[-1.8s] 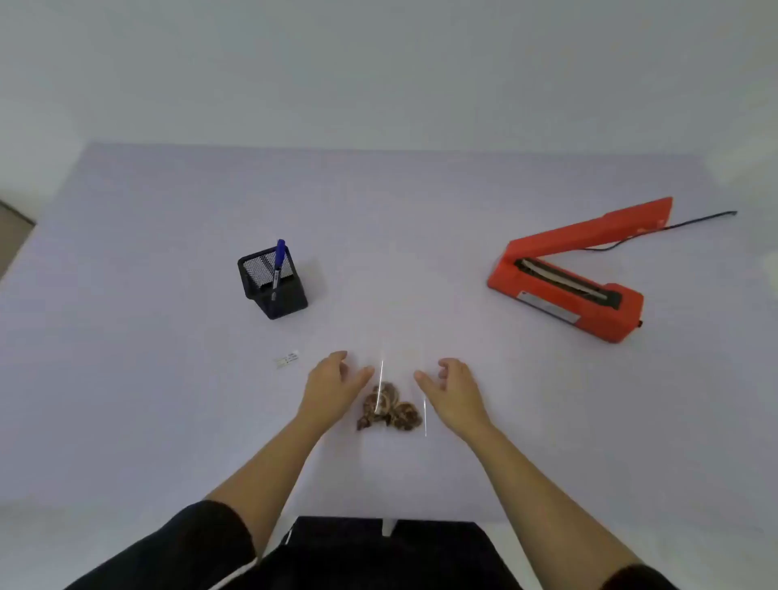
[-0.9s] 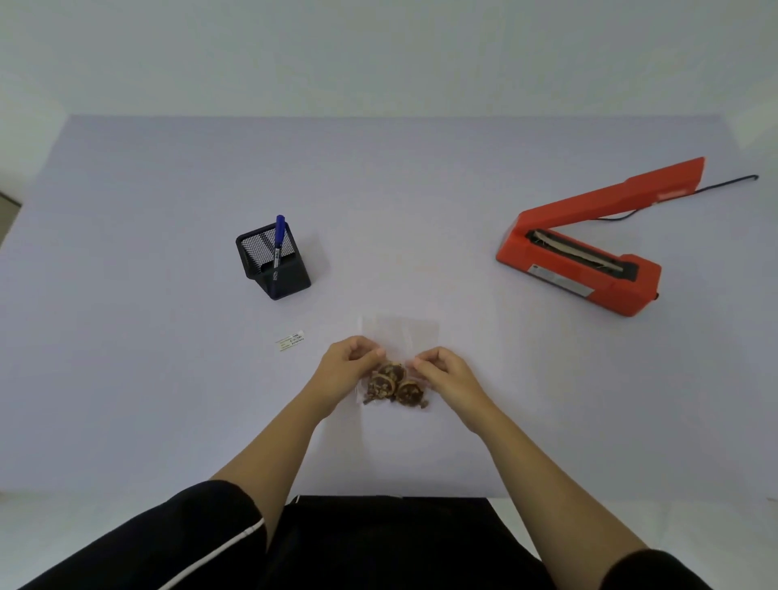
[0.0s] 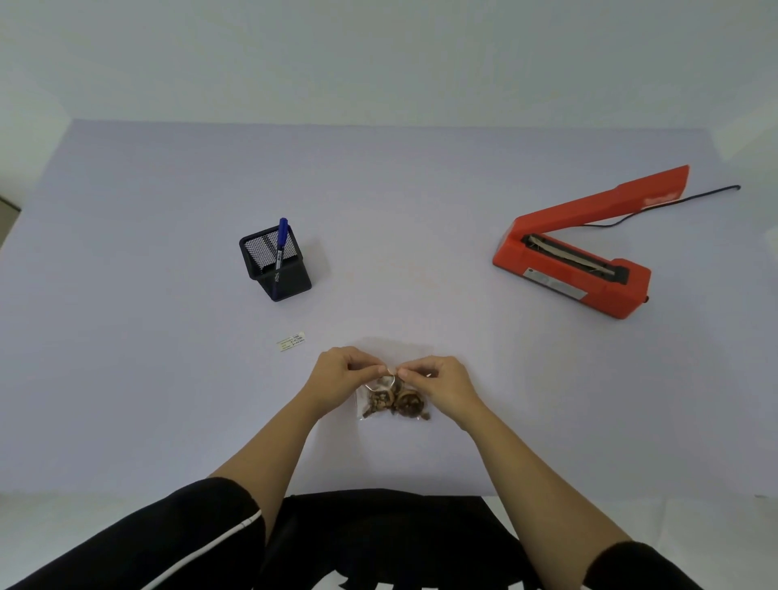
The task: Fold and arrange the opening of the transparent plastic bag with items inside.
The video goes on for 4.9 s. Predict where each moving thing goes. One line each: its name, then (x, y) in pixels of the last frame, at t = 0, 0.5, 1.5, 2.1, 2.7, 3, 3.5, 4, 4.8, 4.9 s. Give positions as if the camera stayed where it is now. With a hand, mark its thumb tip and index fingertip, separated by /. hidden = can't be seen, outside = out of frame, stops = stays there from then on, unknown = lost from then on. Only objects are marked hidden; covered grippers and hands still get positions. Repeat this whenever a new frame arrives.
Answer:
left hand: (385, 369)/(387, 369) (374, 377)/(374, 376) (382, 378)/(381, 378) (383, 378)/(385, 370) (374, 376)/(379, 369) (372, 378)/(375, 366) (372, 382)/(348, 343) (375, 375)/(380, 379) (369, 370)/(373, 344) (369, 369)/(374, 342)
right hand: (398, 373)/(396, 368) (399, 377)/(398, 371) (392, 385)/(394, 376) (399, 377)/(397, 369) (402, 379)/(398, 369) (403, 378)/(402, 356) (407, 380)/(430, 338) (403, 375)/(398, 373) (397, 375)/(399, 351) (397, 374)/(402, 345)

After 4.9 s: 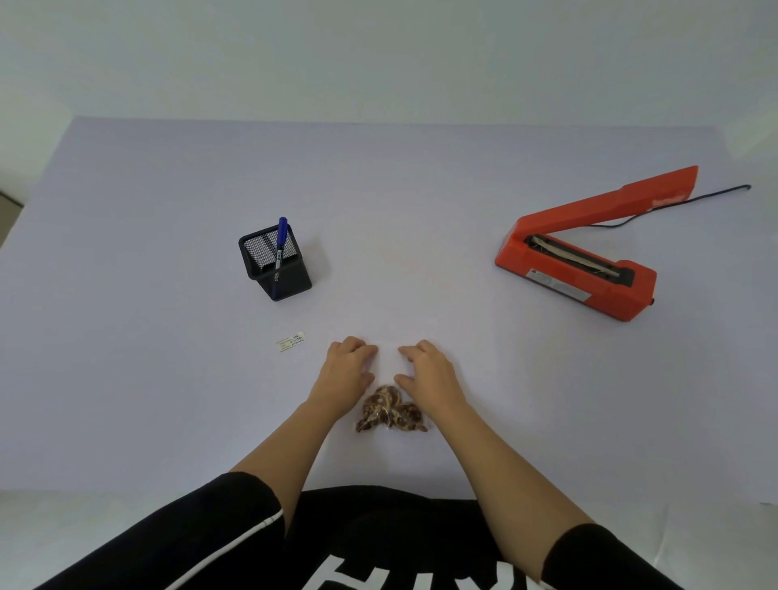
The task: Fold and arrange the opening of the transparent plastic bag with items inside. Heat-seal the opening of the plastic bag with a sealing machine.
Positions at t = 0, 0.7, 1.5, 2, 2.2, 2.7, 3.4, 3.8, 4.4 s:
clear plastic bag of dried mushrooms: (389, 389) (388, 389) (389, 389) (389, 389) (389, 394) (402, 379) (564, 314) (581, 286) (572, 286)
left hand: (368, 369)/(373, 342) (367, 369)/(378, 347) (367, 370)/(378, 355) (363, 370)/(365, 343) (365, 375)/(361, 344) (386, 353)/(382, 322) (546, 288)/(554, 291) (559, 265)/(557, 286) (547, 265)/(538, 283)
right hand: (397, 374)/(402, 345) (396, 373)/(401, 340) (399, 371)/(403, 349) (402, 372)/(414, 347) (401, 376)/(413, 352) (413, 368)/(463, 335) (600, 308)/(597, 302) (618, 280)/(622, 269) (635, 258)/(643, 256)

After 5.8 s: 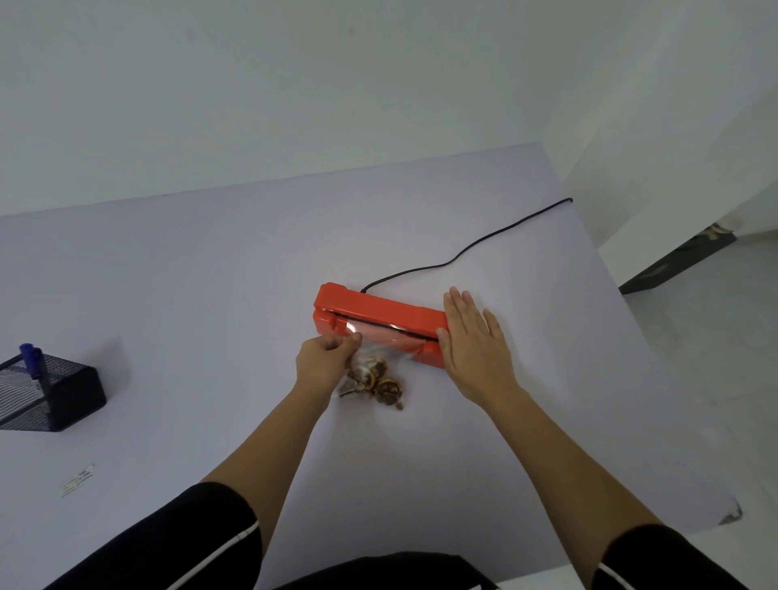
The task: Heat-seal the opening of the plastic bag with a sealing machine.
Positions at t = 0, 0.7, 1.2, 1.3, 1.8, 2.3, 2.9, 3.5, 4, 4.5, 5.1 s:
left hand: (357, 333)/(355, 354) (357, 334)/(355, 350) (358, 333)/(358, 349) (359, 334)/(356, 350) (358, 333)/(357, 350) (359, 334)/(355, 351) (359, 332)/(356, 352) (357, 330)/(357, 345) (358, 322)/(349, 324) (357, 328)/(358, 319) (362, 330)/(363, 325)
right hand: (445, 328)/(451, 293) (443, 327)/(451, 295) (443, 328)/(451, 295) (443, 328)/(451, 295) (443, 328)/(451, 296) (444, 328)/(451, 295) (435, 312)/(453, 269) (430, 356)/(449, 297) (430, 350)/(458, 353) (416, 342)/(412, 357) (414, 340)/(414, 343)

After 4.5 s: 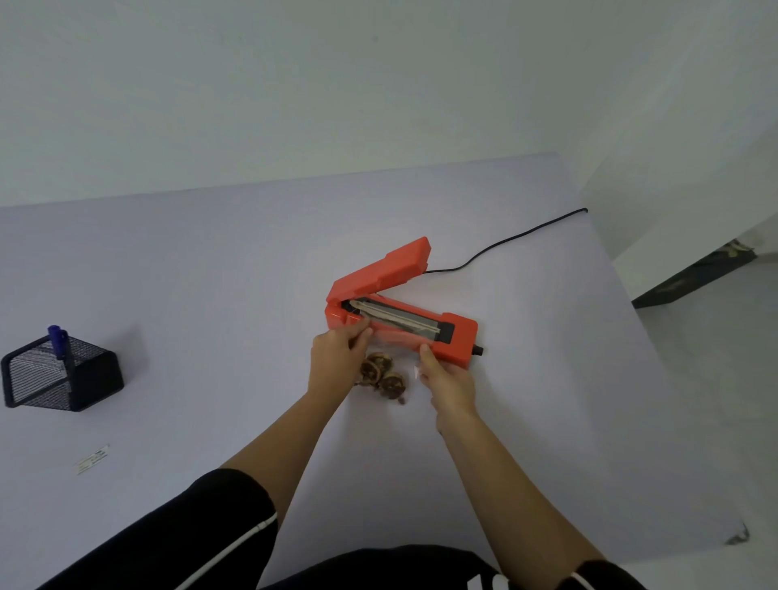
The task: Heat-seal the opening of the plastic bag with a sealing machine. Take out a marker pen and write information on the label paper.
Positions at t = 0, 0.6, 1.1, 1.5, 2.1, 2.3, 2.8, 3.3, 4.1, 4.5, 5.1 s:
clear plastic bag of dried mushrooms: (387, 359) (387, 362) (389, 358) (387, 356) (386, 352) (383, 351) (375, 357) (369, 371) (266, 440) (192, 456) (192, 456)
left hand: (366, 327)/(367, 318) (370, 329)/(372, 325) (372, 328)/(374, 324) (372, 326)/(375, 326) (370, 324)/(371, 309) (366, 326)/(366, 313) (362, 326)/(365, 321) (347, 355)/(341, 325) (243, 410)/(241, 416) (90, 417)/(113, 422) (9, 389)/(37, 397)
right hand: (423, 344)/(419, 358) (421, 342)/(421, 345) (420, 332)/(423, 339) (422, 339)/(422, 341) (415, 335)/(417, 330) (414, 336)/(413, 330) (401, 346)/(397, 343) (402, 355)/(401, 354) (303, 394)/(317, 376) (187, 371)/(188, 371) (41, 343)/(48, 331)

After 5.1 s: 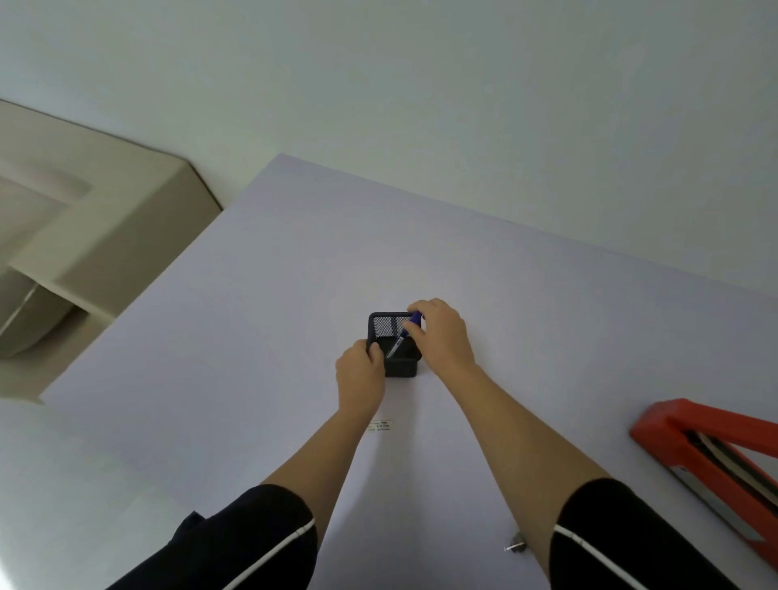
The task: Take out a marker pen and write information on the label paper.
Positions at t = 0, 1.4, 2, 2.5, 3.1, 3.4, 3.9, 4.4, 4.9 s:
blue marker pen: (405, 333) (483, 331) (476, 365) (474, 385) (465, 408) (463, 420) (473, 396) (471, 394) (433, 411)
small blue marker cap: hidden hidden hidden hidden hidden hidden hidden (387, 414) (342, 402)
left hand: (369, 344)/(376, 358) (444, 362)/(445, 359) (433, 383)/(437, 393) (427, 388)/(437, 419) (417, 399)/(418, 419) (418, 405)/(418, 422) (418, 393)/(422, 417) (382, 399)/(377, 420) (344, 403)/(343, 399)
right hand: (408, 321)/(411, 310) (471, 330)/(463, 353) (456, 364)/(447, 378) (456, 378)/(449, 394) (444, 391)/(442, 413) (445, 398)/(439, 421) (455, 381)/(443, 402) (453, 374)/(442, 401) (406, 396)/(408, 413)

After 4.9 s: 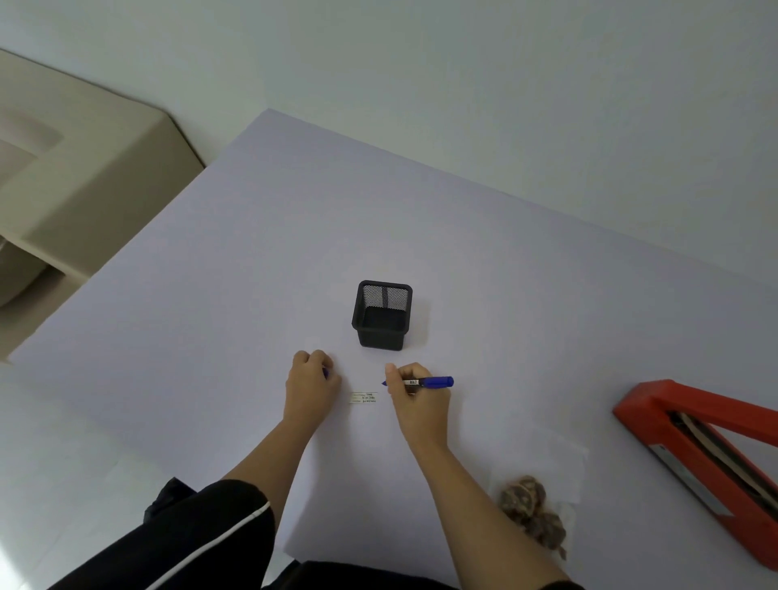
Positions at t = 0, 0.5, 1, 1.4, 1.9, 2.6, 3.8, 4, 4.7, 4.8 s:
blue marker pen: (418, 383) (412, 386) (403, 397) (403, 398) (400, 400) (396, 405) stops
left hand: (327, 372)/(327, 369) (361, 406)/(361, 399) (360, 404)/(363, 395) stops
right hand: (391, 368)/(392, 384) (379, 382)/(382, 391) (373, 385)/(374, 394) (372, 385)/(378, 401) (372, 387)/(375, 402) (370, 393)/(374, 407) (370, 394)/(374, 409) (370, 395)/(375, 409) (369, 397)/(371, 405) (369, 396)/(370, 405)

